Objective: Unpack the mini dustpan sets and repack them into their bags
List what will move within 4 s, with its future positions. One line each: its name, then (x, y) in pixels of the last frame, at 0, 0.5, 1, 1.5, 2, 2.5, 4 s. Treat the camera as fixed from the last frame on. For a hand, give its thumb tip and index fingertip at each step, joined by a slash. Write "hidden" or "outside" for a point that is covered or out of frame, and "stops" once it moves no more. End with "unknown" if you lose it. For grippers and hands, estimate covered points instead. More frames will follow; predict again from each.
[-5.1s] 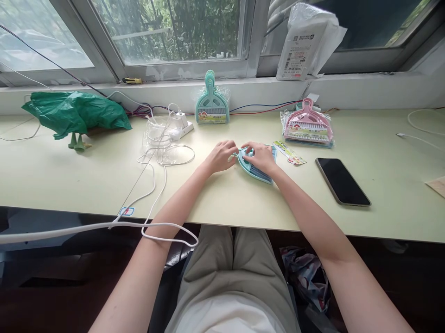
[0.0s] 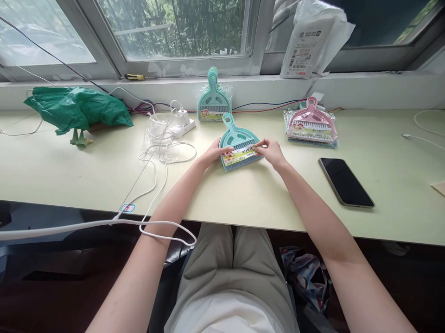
teal mini dustpan and brush set: (238, 144) (238, 142) (238, 138) (238, 137) (241, 138) (243, 138) (256, 132)
colorful paper label card: (241, 154) (240, 154) (241, 149) (241, 146) (246, 146) (249, 146) (258, 141)
clear plastic bag: (162, 133) (162, 133) (162, 133) (162, 133) (162, 133) (165, 135) (219, 144)
left hand: (235, 150)/(231, 142) (232, 149)/(229, 139) (232, 145)/(229, 134) (232, 144)/(229, 133) (234, 143)/(232, 135) (198, 129)/(197, 122) (215, 153)/(225, 155)
right hand: (248, 147)/(257, 147) (253, 148)/(256, 147) (252, 144)/(259, 136) (254, 141)/(255, 139) (243, 147)/(242, 146) (246, 148)/(246, 146) (256, 142)/(259, 141)

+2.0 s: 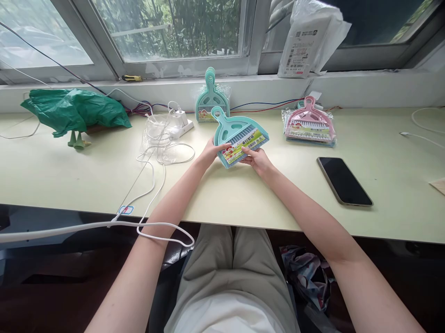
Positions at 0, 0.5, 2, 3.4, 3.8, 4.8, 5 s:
teal mini dustpan and brush set: (239, 138) (241, 138) (254, 132) (243, 149) (241, 148) (244, 142) (244, 141)
colorful paper label card: (244, 146) (247, 146) (256, 141) (251, 151) (249, 149) stops
clear plastic bag: (159, 135) (163, 136) (217, 144) (210, 124) (215, 119) (224, 122) (224, 121)
left hand: (231, 143)/(229, 136) (196, 129)/(194, 123) (213, 153)/(223, 155) (206, 142)/(215, 142) (208, 139)/(219, 131) (235, 142)/(234, 125) (237, 141)/(235, 123)
right hand: (241, 148)/(240, 146) (244, 148)/(244, 146) (254, 142)/(257, 141) (251, 153)/(249, 150) (248, 152)/(246, 149) (244, 148)/(245, 146) (243, 148)/(245, 145)

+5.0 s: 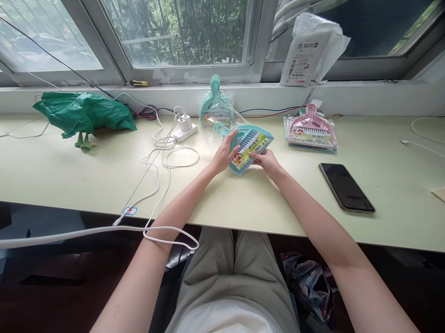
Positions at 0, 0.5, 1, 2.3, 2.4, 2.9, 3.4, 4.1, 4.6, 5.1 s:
teal mini dustpan and brush set: (248, 146) (246, 139) (246, 142) (251, 134) stops
colorful paper label card: (251, 152) (251, 147) (251, 149) (255, 144) (255, 145) (256, 144) (258, 144) (257, 143) (255, 146) (253, 147)
clear plastic bag: (229, 127) (226, 123) (226, 124) (247, 119) (247, 120) (249, 119) (253, 122) (252, 122) (248, 125) (249, 127)
left hand: (240, 146)/(238, 129) (208, 128)/(191, 122) (220, 135)/(210, 123) (239, 144)/(237, 138) (240, 145)/(239, 140) (240, 142)/(230, 129) (240, 145)/(244, 138) (241, 140)/(235, 135) (244, 147)/(241, 141) (243, 149)/(238, 140)
right hand: (246, 152)/(248, 150) (249, 149)/(250, 147) (247, 149)/(249, 148) (251, 146)/(254, 145) (252, 146)/(255, 145) (252, 146)/(254, 143) (254, 146)/(258, 144) (254, 144)/(256, 142) (260, 140)/(258, 141) (271, 136)/(266, 139)

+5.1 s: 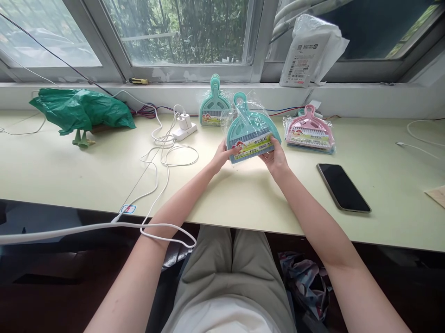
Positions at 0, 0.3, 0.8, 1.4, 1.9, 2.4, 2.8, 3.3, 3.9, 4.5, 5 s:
teal mini dustpan and brush set: (251, 131) (245, 130) (252, 128) (242, 131) (217, 156) (220, 153) (250, 127) stops
colorful paper label card: (252, 146) (248, 142) (254, 139) (246, 142) (227, 163) (229, 159) (252, 139) stops
clear plastic bag: (249, 127) (243, 126) (250, 127) (242, 131) (220, 159) (223, 159) (249, 134) stops
left hand: (242, 148)/(237, 139) (237, 144)/(235, 138) (236, 140)/(246, 142) (199, 128)/(228, 127) (227, 137)/(241, 131) (236, 143)/(241, 136) (226, 131)/(237, 133) (238, 143)/(237, 136) stops
right hand: (270, 136)/(266, 138) (255, 142)/(255, 139) (257, 142)/(259, 137) (252, 144)/(252, 139) (233, 162)/(230, 154) (234, 159)/(233, 153) (255, 144)/(257, 136) (254, 144)/(257, 138) (252, 146)/(256, 137) (263, 138)/(259, 135) (266, 136)/(260, 134)

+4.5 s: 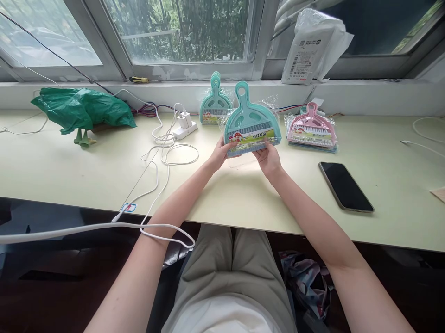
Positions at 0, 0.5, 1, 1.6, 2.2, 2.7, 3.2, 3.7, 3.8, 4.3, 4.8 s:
teal mini dustpan and brush set: (251, 125) (251, 125) (246, 128) (244, 130) (230, 128) (235, 136) (242, 134) (244, 135) (245, 135) (245, 137) (253, 132)
colorful paper label card: (252, 137) (253, 138) (247, 140) (246, 140) (233, 137) (236, 143) (244, 143) (246, 144) (246, 144) (246, 146) (252, 143)
clear plastic bag: (251, 131) (251, 131) (246, 135) (244, 135) (231, 133) (235, 139) (242, 137) (245, 137) (245, 138) (245, 140) (253, 135)
left hand: (239, 143)/(235, 133) (239, 144)/(236, 133) (237, 145)/(232, 134) (234, 145)/(231, 136) (221, 141)/(218, 135) (227, 145)/(228, 141) (234, 152)/(234, 143) (236, 155)/(236, 144) (236, 155)/(236, 143) (236, 154)/(234, 139) (241, 151)/(237, 146)
right hand: (264, 136)/(260, 134) (267, 134)/(261, 133) (263, 139)/(253, 141) (260, 141)/(252, 141) (262, 147)/(256, 135) (256, 144)/(252, 146) (263, 140)/(260, 143) (265, 141)/(263, 140) (266, 142)/(264, 139) (262, 145)/(261, 141) (268, 144)/(269, 139)

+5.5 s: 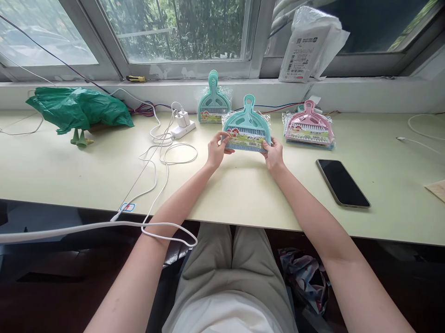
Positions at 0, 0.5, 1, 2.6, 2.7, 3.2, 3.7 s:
teal mini dustpan and brush set: (248, 128) (245, 127) (246, 130) (275, 125) (300, 123) (319, 124) (311, 125)
colorful paper label card: (246, 138) (245, 140) (246, 142) (274, 136) (299, 133) (316, 132) (309, 133)
clear plastic bag: (248, 131) (245, 131) (246, 133) (275, 129) (300, 126) (319, 128) (311, 128)
left hand: (230, 135)/(229, 136) (231, 138)/(229, 137) (236, 140)/(230, 138) (230, 140)/(227, 137) (230, 142)/(230, 141) (232, 149)/(235, 150) (234, 151)/(236, 153)
right hand: (262, 140)/(265, 137) (262, 139)/(265, 137) (255, 142)/(264, 135) (287, 135)/(291, 133) (310, 134)/(316, 133) (328, 138)/(333, 136) (322, 134)/(341, 131)

